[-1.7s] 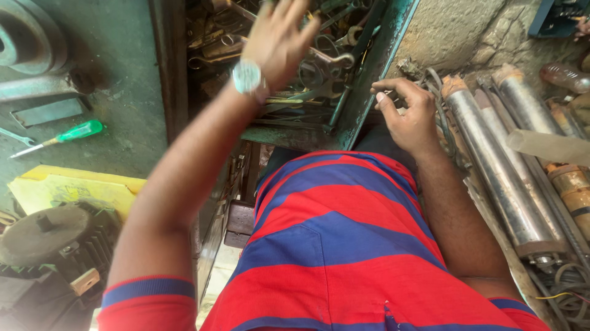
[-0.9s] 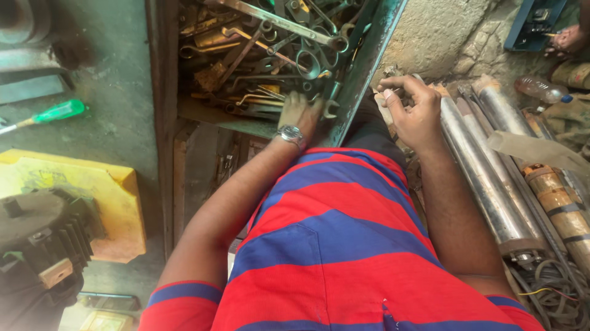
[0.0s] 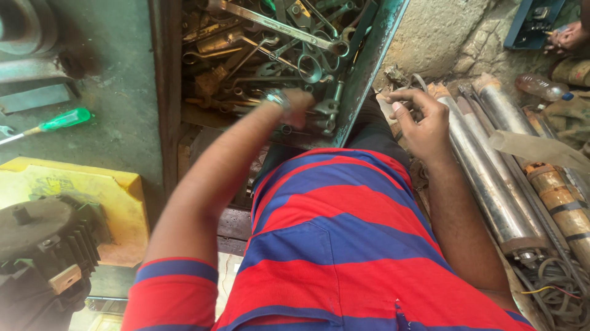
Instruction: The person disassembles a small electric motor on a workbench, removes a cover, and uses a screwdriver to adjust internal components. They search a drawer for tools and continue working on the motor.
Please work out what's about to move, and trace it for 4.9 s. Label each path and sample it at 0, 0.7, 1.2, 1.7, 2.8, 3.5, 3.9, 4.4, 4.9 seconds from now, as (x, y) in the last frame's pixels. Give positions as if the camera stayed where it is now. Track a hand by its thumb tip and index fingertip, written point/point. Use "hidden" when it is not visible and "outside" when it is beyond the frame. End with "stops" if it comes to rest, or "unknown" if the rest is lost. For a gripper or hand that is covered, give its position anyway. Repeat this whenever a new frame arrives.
copper-tinted ring spanner: hidden hidden (282, 55) (282, 55) (257, 58) (270, 69) stops
metal socket wrench: hidden hidden hidden hidden (254, 76) (263, 33) (256, 65) (306, 36) hidden
left hand: (299, 125)/(306, 112) (300, 112)/(303, 90) (285, 128)/(300, 92) (315, 138)/(307, 97) (210, 59)/(201, 44) (273, 130)/(276, 127) (284, 129)/(277, 130) (258, 79)/(249, 82) outside
right hand: (395, 102)/(391, 94) (384, 102)/(380, 95) (380, 94)/(376, 87) (284, 87)/(276, 76) (280, 93)/(275, 71) (279, 67)/(278, 38) (274, 91)/(271, 64) (298, 57)/(296, 36) (287, 13)/outside

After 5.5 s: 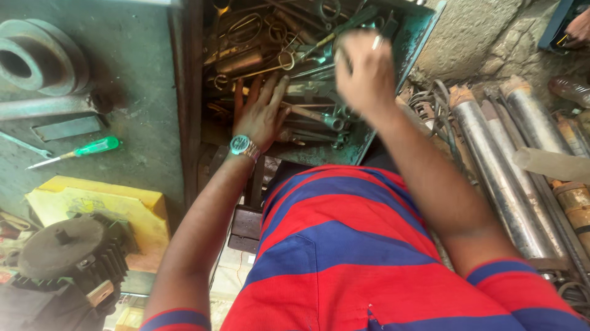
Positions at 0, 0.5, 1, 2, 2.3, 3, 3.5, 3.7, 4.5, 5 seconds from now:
green-handled screwdriver: (77, 153) (77, 153) (77, 153) (77, 153) (77, 153) (77, 153) (77, 153) (77, 153) outside (246, 128)
left hand: (289, 109)/(285, 75) (300, 37)/(290, 19) (309, 47)/(295, 9) (309, 74)/(288, 48) (300, 89)/(299, 43) (297, 41)/(296, 26) (323, 64)/(300, 8) (319, 69)/(303, 10) (71, 104)/(67, 88) (199, 127)/(195, 109)
right hand: (338, 55)/(340, 46) (319, 101)/(336, 69) (348, 58)/(355, 39) (326, 77)/(348, 56) (322, 98)/(353, 43) (362, 67)/(372, 64) (429, 66)/(431, 65) (378, 93)/(379, 83) (368, 93)/(368, 93) (315, 46)/(322, 39)

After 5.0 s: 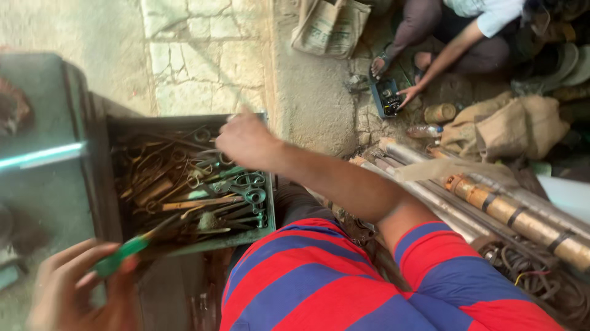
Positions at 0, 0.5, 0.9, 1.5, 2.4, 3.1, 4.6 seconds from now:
green-handled screwdriver: (143, 241) (299, 113) (372, 100) (387, 99) (411, 114) (399, 75) (348, 154)
flat rusty metal file: hidden hidden hidden hidden hidden (162, 185) (200, 153)
left hand: (130, 252)/(124, 239) (235, 203)/(216, 182) (253, 211)/(234, 188) (254, 215)/(241, 188) (218, 191)/(200, 176) (125, 202)/(122, 200) (287, 217)/(284, 213)
right hand: (232, 155)/(237, 147) (304, 122)/(296, 122) (362, 101)/(357, 99) (381, 102)/(380, 107) (406, 116)/(404, 116) (412, 59)/(390, 75) (334, 159)/(329, 154)

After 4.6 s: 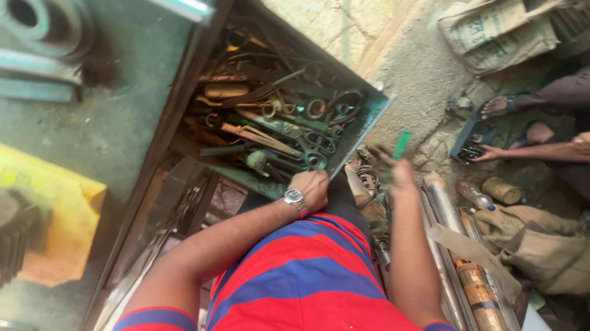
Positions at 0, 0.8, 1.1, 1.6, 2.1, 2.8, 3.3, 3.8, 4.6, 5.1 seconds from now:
green-handled screwdriver: (398, 156) (355, 140) (345, 125) (371, 129) (370, 120) (210, 136) (187, 141) (137, 121) (105, 110) outside
metal tool drawer: (277, 110) (269, 128) (286, 105) (254, 139) (229, 113) (160, 134) (155, 141) (130, 133) (166, 123) (166, 123)
left hand: (321, 191)/(318, 186) (304, 187)/(303, 190) (267, 179)/(265, 176) (228, 175)/(206, 174) (197, 119)/(203, 136) (202, 184)/(194, 175) (212, 192)/(203, 181) (146, 183)/(135, 187) (182, 139)/(175, 132) (123, 176)/(122, 185)
right hand: (382, 155)/(378, 148) (345, 133)/(335, 126) (333, 122)/(321, 117) (357, 123)/(353, 113) (359, 115)/(353, 105) (195, 151)/(218, 155) (188, 154)/(200, 152) (135, 139)/(147, 132) (69, 128)/(49, 142) unknown

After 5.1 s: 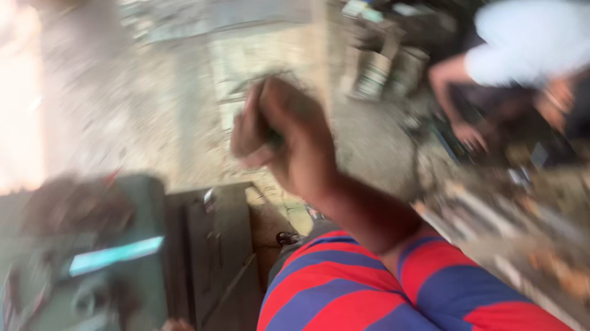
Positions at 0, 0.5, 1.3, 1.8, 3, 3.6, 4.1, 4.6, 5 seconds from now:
green-handled screwdriver: (272, 138) outside outside outside outside outside outside outside outside
left hand: (169, 298)/(172, 304) outside outside outside outside outside outside outside outside
right hand: (274, 101)/(267, 135) outside outside outside outside outside outside outside outside

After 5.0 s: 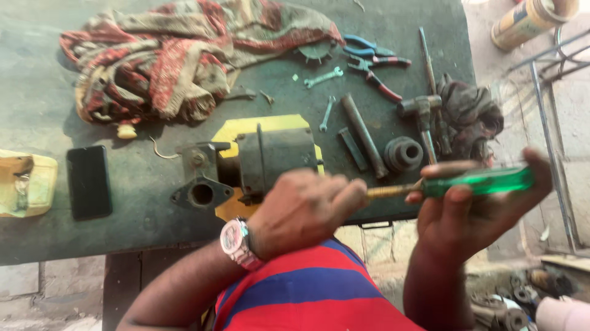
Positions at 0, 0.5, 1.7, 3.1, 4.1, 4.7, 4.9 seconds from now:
green-handled screwdriver: (426, 188) (379, 151) (411, 173) (359, 194) (407, 162) (371, 176) (375, 171)
left hand: (362, 203)/(351, 196) (298, 166)/(295, 127) (353, 207)/(362, 196) (325, 206)/(326, 195) (343, 204)/(342, 185) (340, 210)/(332, 193) (337, 213)/(336, 184)
right hand: (458, 196)/(511, 169) (359, 147)/(368, 141) (436, 183)/(449, 162) outside (464, 147)/(500, 92) (419, 165)/(438, 101) (430, 149)/(443, 87)

